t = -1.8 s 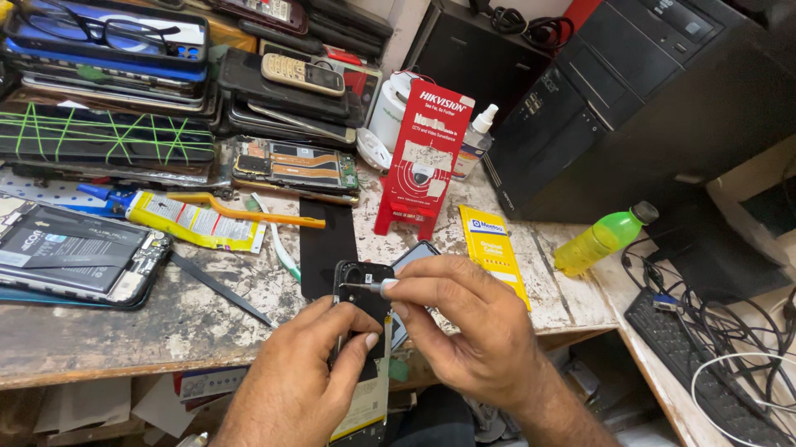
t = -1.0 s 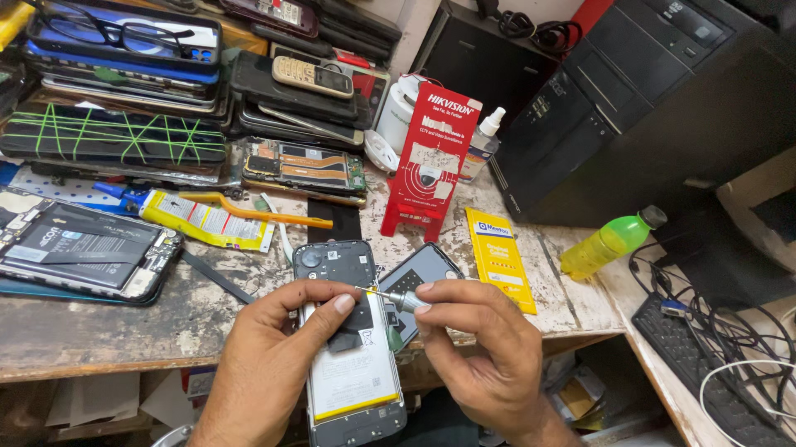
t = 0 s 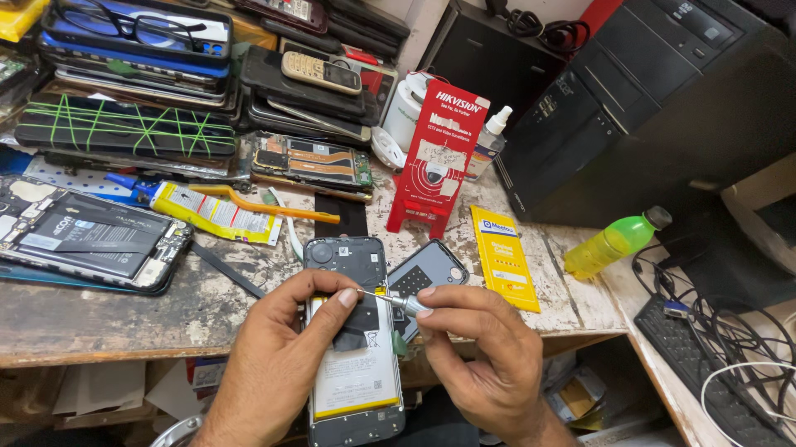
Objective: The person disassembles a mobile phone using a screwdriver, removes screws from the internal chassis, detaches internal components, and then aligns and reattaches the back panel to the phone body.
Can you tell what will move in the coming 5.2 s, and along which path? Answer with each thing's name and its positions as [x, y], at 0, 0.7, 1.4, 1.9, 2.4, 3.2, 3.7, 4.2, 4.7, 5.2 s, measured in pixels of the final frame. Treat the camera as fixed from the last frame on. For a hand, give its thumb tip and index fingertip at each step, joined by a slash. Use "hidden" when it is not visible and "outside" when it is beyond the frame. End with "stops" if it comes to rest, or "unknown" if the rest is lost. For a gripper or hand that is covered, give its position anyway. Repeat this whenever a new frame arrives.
opened smartphone with exposed battery: [353, 341] [354, 338] [367, 347] [367, 350] [364, 346] [366, 350] [351, 345] [339, 354] [341, 355] [348, 360]
silver precision screwdriver: [417, 305] [425, 292] [396, 286] [396, 282] [385, 280] [391, 274] [457, 299] [426, 351] [422, 352] [424, 332]
left hand: [352, 300]/[359, 300] [358, 316]/[360, 308] [372, 339]/[376, 331] [369, 341]/[376, 330] [366, 337]/[374, 324] [367, 341]/[373, 327] [347, 326]/[356, 321] [339, 340]/[343, 329] [345, 343]/[345, 331] [344, 337]/[325, 236]
right hand: [423, 328]/[429, 315] [434, 312]/[440, 298] [412, 312]/[411, 298] [412, 283]/[408, 249] [389, 300]/[386, 275] [393, 303]/[378, 261] [463, 310]/[485, 286] [431, 364]/[461, 352] [425, 370]/[459, 363] [432, 357]/[462, 340]

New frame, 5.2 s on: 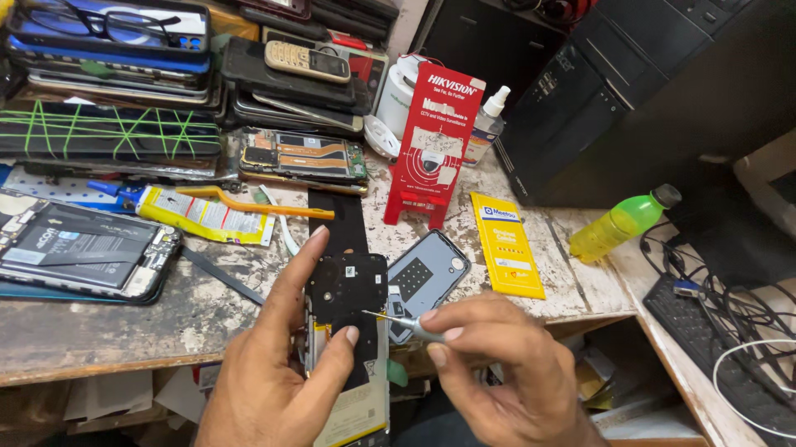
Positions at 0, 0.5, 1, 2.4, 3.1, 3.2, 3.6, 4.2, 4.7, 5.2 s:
opened smartphone with exposed battery: [351, 358] [354, 360] [353, 361] [335, 356] [276, 339] [279, 340] [300, 346] [359, 363] stops
silver precision screwdriver: [425, 328] [414, 330] [402, 324] [388, 298] [485, 291] [477, 305] [480, 307] [448, 334] [442, 338] [450, 332]
left hand: [346, 334]/[322, 233] [354, 344]/[330, 237] [354, 338]/[326, 235] [339, 329]/[309, 235] [266, 324]/[228, 238] [271, 323]/[238, 239] [298, 324]/[297, 274] [371, 333]/[377, 318] [366, 330]/[372, 317] [362, 334]/[362, 281]
right hand: [436, 351]/[465, 335] [426, 363]/[436, 351] [405, 358]/[392, 335] [380, 300]/[373, 270] [476, 294]/[489, 277] [468, 309]/[479, 295] [468, 308]/[482, 292] [446, 351]/[484, 334] [439, 354]/[476, 342] [447, 349]/[484, 337]

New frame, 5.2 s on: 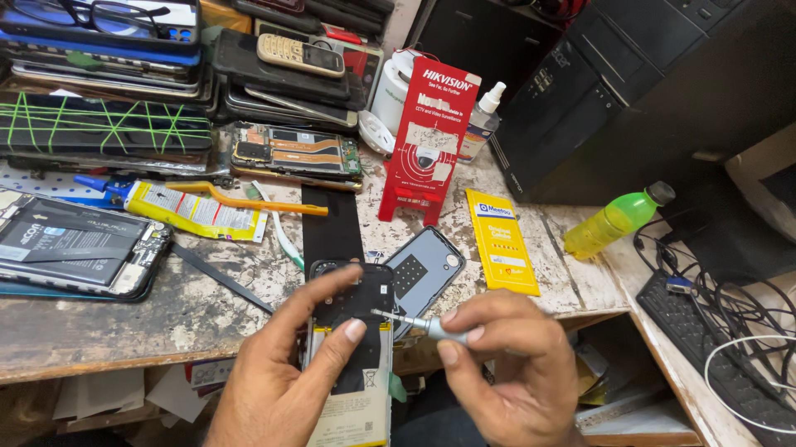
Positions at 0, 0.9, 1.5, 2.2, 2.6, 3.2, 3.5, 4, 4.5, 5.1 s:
opened smartphone with exposed battery: [352, 365] [356, 370] [358, 371] [359, 371] [356, 373] [349, 373] [350, 372] [345, 366] [346, 368] [332, 367]
silver precision screwdriver: [444, 329] [417, 313] [420, 312] [418, 313] [410, 315] [403, 293] [396, 299] [399, 285] [401, 283] [483, 289]
left hand: [356, 331]/[356, 278] [354, 348]/[322, 246] [355, 350]/[324, 250] [355, 350]/[327, 247] [358, 355]/[334, 254] [351, 352]/[322, 253] [355, 343]/[328, 243] [343, 341]/[314, 245] [347, 344]/[321, 252] [328, 340]/[311, 259]
right hand: [441, 346]/[478, 333] [419, 334]/[449, 323] [420, 334]/[448, 323] [419, 335]/[445, 328] [418, 340]/[436, 333] [412, 297]/[422, 267] [396, 338]/[392, 302] [401, 276]/[408, 248] [405, 304]/[408, 280] [472, 298]/[479, 273]

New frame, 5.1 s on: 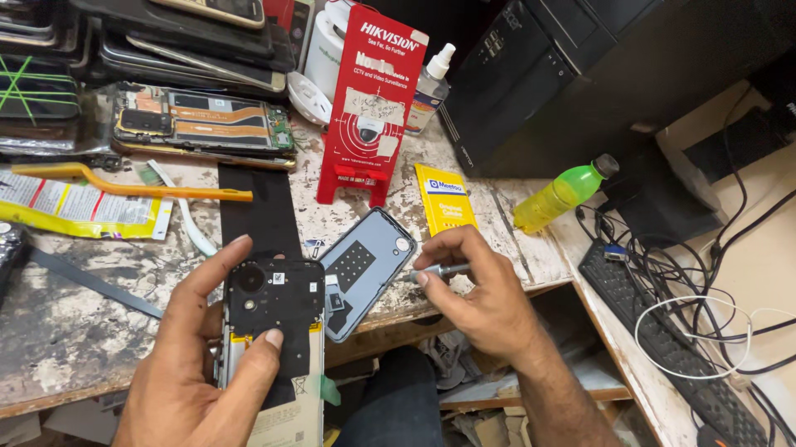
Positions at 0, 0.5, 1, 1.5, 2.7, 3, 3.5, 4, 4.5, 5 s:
opened smartphone with exposed battery: [274, 370] [302, 363] [297, 367] [297, 365] [301, 368] [304, 369] [304, 372] [298, 366] [307, 362] [298, 367]
silver precision screwdriver: [435, 271] [407, 294] [395, 298] [397, 318] [400, 285] [391, 290] [388, 270] [384, 278] [398, 260] [386, 260]
left hand: [268, 341]/[242, 251] [313, 328]/[320, 293] [311, 329]/[315, 311] [310, 325]/[315, 312] [306, 359]/[309, 285] [309, 357]/[316, 285] [310, 355]/[314, 284] [307, 354]/[310, 283] [318, 344]/[320, 271] [307, 351]/[305, 275]
right hand: [424, 281]/[431, 254] [422, 290]/[440, 264] [413, 287]/[431, 264] [400, 328]/[435, 302] [407, 303]/[433, 288] [397, 313]/[409, 295] [394, 280]/[388, 241] [398, 307]/[367, 262] [408, 277]/[389, 236] [392, 267]/[382, 245]

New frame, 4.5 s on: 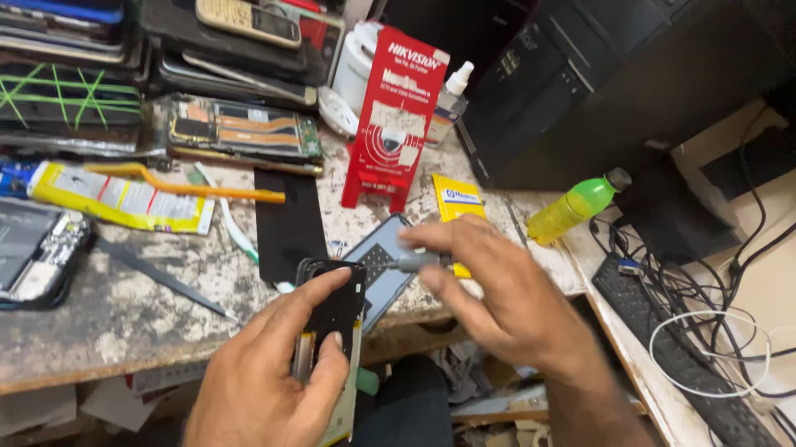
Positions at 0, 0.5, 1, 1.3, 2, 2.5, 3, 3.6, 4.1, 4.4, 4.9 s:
opened smartphone with exposed battery: [327, 356] [319, 360] [295, 351] [295, 353] [323, 361] [329, 362] [325, 363] [320, 362] [320, 367] stops
silver precision screwdriver: [417, 261] [404, 259] [452, 249] [454, 262] [418, 313] [409, 319] [404, 325] [401, 328] [402, 333] [430, 298] [416, 297]
left hand: [337, 340]/[341, 270] [328, 345]/[329, 273] [301, 340]/[301, 271] [306, 340]/[304, 288] [334, 338]/[338, 320] [344, 335]/[347, 316] [330, 329]/[338, 317] [326, 330]/[333, 317] [332, 329]/[340, 315] [322, 345]/[325, 278] [328, 350]/[331, 280]
right hand: [426, 278]/[409, 238] [411, 268]/[402, 246] [447, 254]/[445, 244] [440, 273]/[439, 266] [427, 327]/[433, 311] [420, 332]/[430, 315] [416, 335]/[423, 318] [410, 341]/[417, 325] [412, 344]/[423, 329] [435, 315]/[449, 297] [422, 313]/[433, 296]

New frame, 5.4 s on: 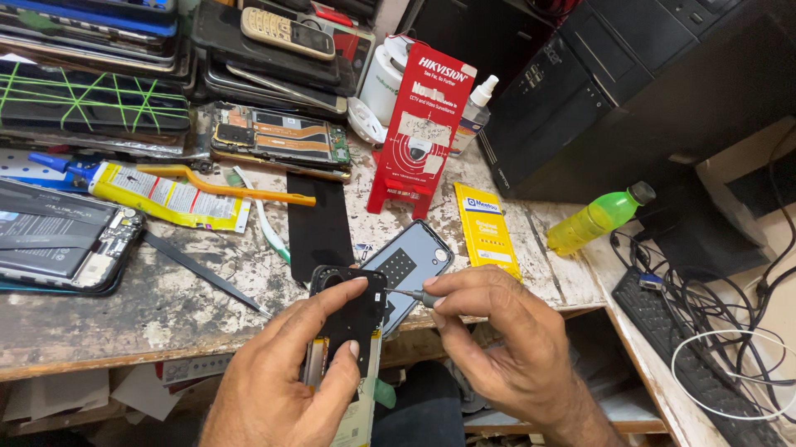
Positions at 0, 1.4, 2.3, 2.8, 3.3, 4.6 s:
opened smartphone with exposed battery: [343, 366] [330, 364] [294, 344] [292, 349] [290, 356] [333, 339]
silver precision screwdriver: [434, 298] [419, 286] [493, 247] [462, 255] stops
left hand: [351, 349]/[356, 283] [342, 343]/[346, 274] [287, 328]/[239, 232] [290, 329]/[227, 234] [292, 337]/[225, 239] [264, 343]/[293, 313]
right hand: [439, 321]/[445, 305] [417, 311]/[424, 275] [484, 244]/[500, 244] [395, 327]/[380, 318] [337, 368]/[336, 347] [367, 344]/[355, 321]

